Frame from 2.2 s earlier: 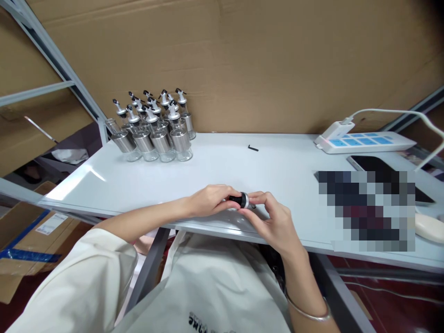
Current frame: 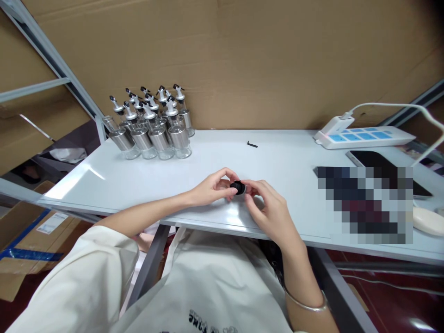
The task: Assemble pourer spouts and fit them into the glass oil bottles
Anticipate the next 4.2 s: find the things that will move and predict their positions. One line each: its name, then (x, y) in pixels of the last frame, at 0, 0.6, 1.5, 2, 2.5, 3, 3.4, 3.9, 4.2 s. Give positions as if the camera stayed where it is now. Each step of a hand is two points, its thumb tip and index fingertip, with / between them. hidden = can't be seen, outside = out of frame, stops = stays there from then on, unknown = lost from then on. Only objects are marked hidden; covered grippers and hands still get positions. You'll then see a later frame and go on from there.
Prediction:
silver pourer spout with black stopper: (239, 188) (241, 190) (237, 195) (237, 197) (237, 196) (236, 198) (240, 193) (240, 188) (239, 188)
left hand: (240, 191)/(236, 182) (242, 197)/(238, 187) (238, 204)/(231, 192) (233, 205)/(231, 193) (237, 204)/(232, 194) (237, 205)/(232, 199) (241, 200)/(243, 189) (240, 210)/(241, 189) (240, 205)/(240, 188)
right hand: (248, 195)/(240, 185) (245, 196)/(241, 188) (241, 201)/(235, 196) (240, 202)/(236, 199) (241, 202)/(238, 198) (240, 206)/(239, 199) (242, 202)/(245, 192) (244, 200)/(242, 192) (245, 199)/(241, 190)

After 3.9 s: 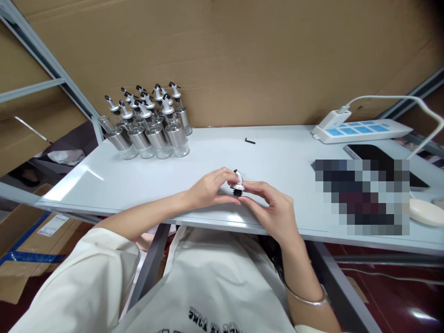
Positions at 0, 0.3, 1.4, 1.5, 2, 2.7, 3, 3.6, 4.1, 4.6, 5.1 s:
silver pourer spout with black stopper: (238, 185) (237, 185) (236, 190) (235, 189) (233, 186) (236, 187) (238, 186) (244, 186) (248, 195) (247, 198) (246, 199)
small black spout lever cap: (250, 142) (250, 142) (246, 141) (246, 141) (245, 160) (243, 200) (248, 199) (256, 190) (259, 190) (258, 189) (251, 191)
left hand: (239, 207)/(239, 186) (238, 201)/(239, 184) (238, 203)/(240, 193) (237, 201)/(240, 192) (232, 195)/(238, 189) (235, 199)/(240, 185) (237, 200)/(238, 186) (234, 195)/(249, 190) (237, 203)/(252, 198) (240, 207)/(256, 192) (239, 210)/(257, 182)

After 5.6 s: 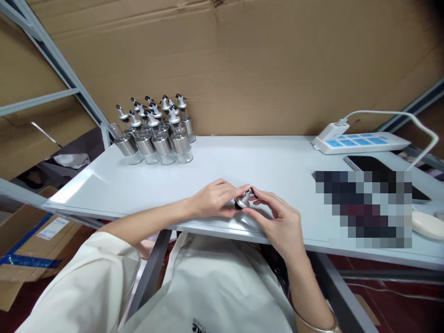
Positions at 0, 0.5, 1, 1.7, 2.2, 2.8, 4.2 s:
silver pourer spout with black stopper: (244, 199) (243, 203) (244, 202) (242, 208) (242, 205) stops
small black spout lever cap: (253, 193) (249, 194) (250, 192) (246, 197) (242, 196) stops
left hand: (239, 208)/(252, 185) (238, 213)/(253, 188) (239, 214)/(252, 186) (238, 223)/(245, 196) (239, 221)/(247, 195) (242, 217)/(248, 193) (237, 196)/(243, 192)
right hand: (244, 208)/(248, 188) (251, 204)/(245, 197) (242, 211)/(246, 195) (241, 216)/(244, 205) (242, 212)/(244, 203) (244, 211)/(246, 199) (237, 207)/(238, 192)

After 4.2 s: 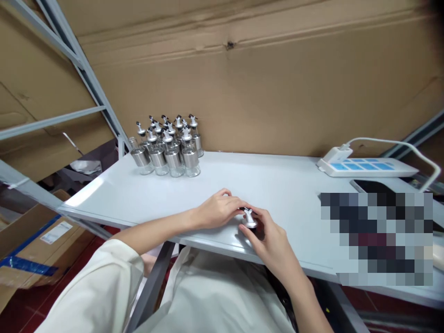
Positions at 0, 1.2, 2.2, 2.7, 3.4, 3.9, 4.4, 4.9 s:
silver pourer spout with black stopper: (249, 219) (257, 214) (262, 171) (243, 165) (240, 170) (239, 171) (239, 174) (239, 179)
small black spout lever cap: (248, 211) (255, 204) (280, 157) (248, 153) (243, 157) (242, 158) (239, 164) (241, 170)
glass oil bottle with steel sleeve: (141, 157) (152, 176) (232, 206) (234, 207) (233, 210) stops
left hand: (243, 213)/(249, 209) (143, 150)/(150, 155) (252, 194)/(232, 174) (254, 198)/(232, 165) (251, 196)/(234, 170) (250, 196)/(233, 176) (252, 197)/(233, 181) (249, 198)/(232, 183)
right hand: (243, 224)/(244, 209) (251, 218)/(255, 203) (241, 201)/(262, 155) (234, 188)/(231, 160) (233, 189)/(226, 172) (233, 190)/(225, 173) (235, 190)/(224, 180) (237, 190)/(228, 188)

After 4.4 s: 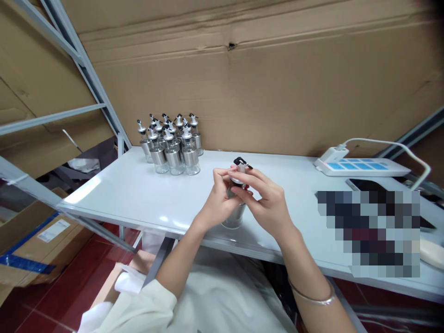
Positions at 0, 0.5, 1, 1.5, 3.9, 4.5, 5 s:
silver pourer spout with black stopper: (239, 171) (240, 175) (205, 166) (125, 148) (133, 136) stops
small black spout lever cap: (240, 161) (242, 167) (206, 158) (124, 140) hidden hidden hidden
glass oil bottle with steel sleeve: (233, 206) (234, 209) (204, 195) (127, 167) (142, 156) stops
left hand: (252, 193)/(233, 178) (249, 194)/(232, 180) (213, 183)/(202, 170) (137, 157)/(126, 144) (143, 144)/(147, 147) (142, 143)/(149, 148) (126, 147)/(127, 149)
right hand: (236, 186)/(225, 176) (237, 187)/(229, 184) (217, 197)/(206, 170) (213, 187)/(208, 164) unknown

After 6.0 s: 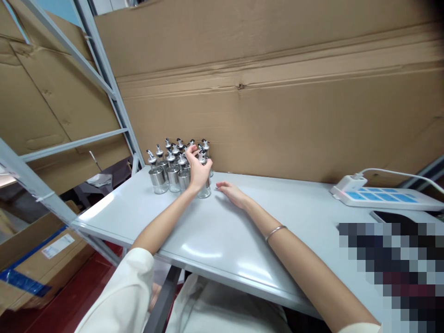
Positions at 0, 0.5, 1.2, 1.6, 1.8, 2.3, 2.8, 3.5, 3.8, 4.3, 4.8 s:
glass oil bottle with steel sleeve: (204, 182) (228, 198) (243, 224) (247, 232) (246, 234) (240, 227) (235, 219) (205, 182) stops
silver pourer spout with black stopper: (203, 158) (229, 171) (249, 189) (252, 193) (253, 195) (251, 194) (259, 197) (259, 188) (257, 188) (247, 199) (247, 207)
left hand: (208, 160)/(197, 147) (236, 174)/(234, 170) (261, 194)/(255, 195) (261, 200)/(259, 203) (262, 201)/(260, 207) (254, 198)/(252, 208) (241, 183)/(244, 192) (212, 172)/(208, 158) (230, 184)/(229, 172) (252, 202)/(245, 202) (261, 217)/(247, 204)
right hand: (216, 182)/(214, 182) (224, 213)/(221, 200) (241, 244)/(234, 224) (262, 221)/(240, 201) (259, 204)/(242, 188) (250, 202)/(247, 185) (252, 199)/(256, 203) (256, 193)/(259, 195) (255, 194)/(259, 188) (248, 207)/(246, 190) (252, 199)/(255, 210)

